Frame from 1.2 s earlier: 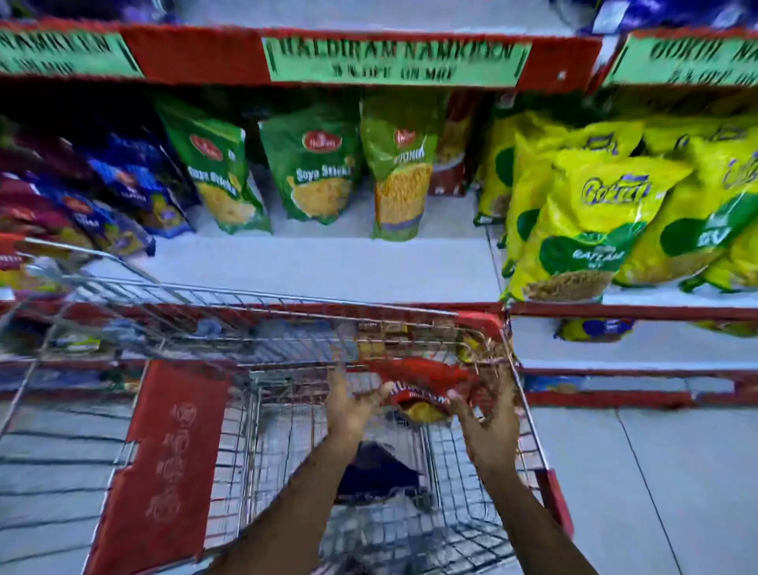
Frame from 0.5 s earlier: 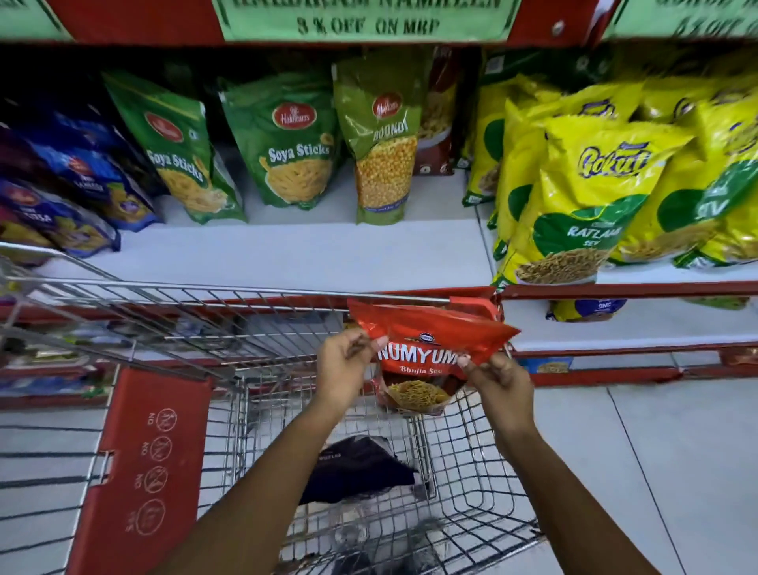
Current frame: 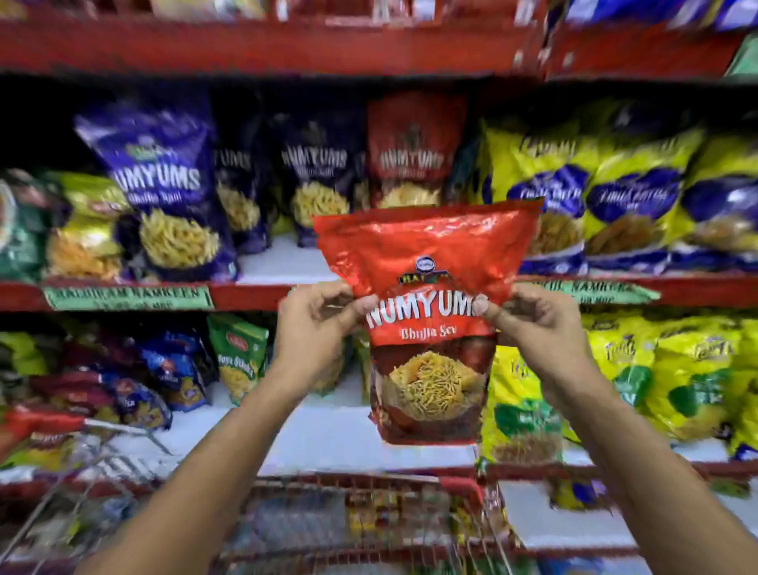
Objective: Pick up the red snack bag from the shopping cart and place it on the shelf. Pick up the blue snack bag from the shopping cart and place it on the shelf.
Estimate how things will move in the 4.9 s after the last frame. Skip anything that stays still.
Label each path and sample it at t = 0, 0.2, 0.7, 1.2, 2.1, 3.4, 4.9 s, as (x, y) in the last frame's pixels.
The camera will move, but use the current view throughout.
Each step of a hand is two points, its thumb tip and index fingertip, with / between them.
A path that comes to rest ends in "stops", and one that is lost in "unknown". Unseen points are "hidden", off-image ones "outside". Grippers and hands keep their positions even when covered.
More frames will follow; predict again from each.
red Numyums Bhujia Sev snack bag: (429, 322) (425, 210) (415, 190) (415, 194) stops
blue Numyums snack bag: hidden hidden hidden hidden hidden outside (294, 187)
left hand: (377, 302)/(372, 316) (375, 178)/(362, 194) (381, 168)/(380, 171) (381, 199)/(391, 217) (386, 407)/(358, 363) outside (260, 160)/(256, 175)
right hand: (474, 304)/(475, 303) (474, 183)/(476, 178) (447, 169)/(449, 161) (447, 199)/(438, 218) (407, 406)/(430, 355) outside (320, 168)/(328, 176)

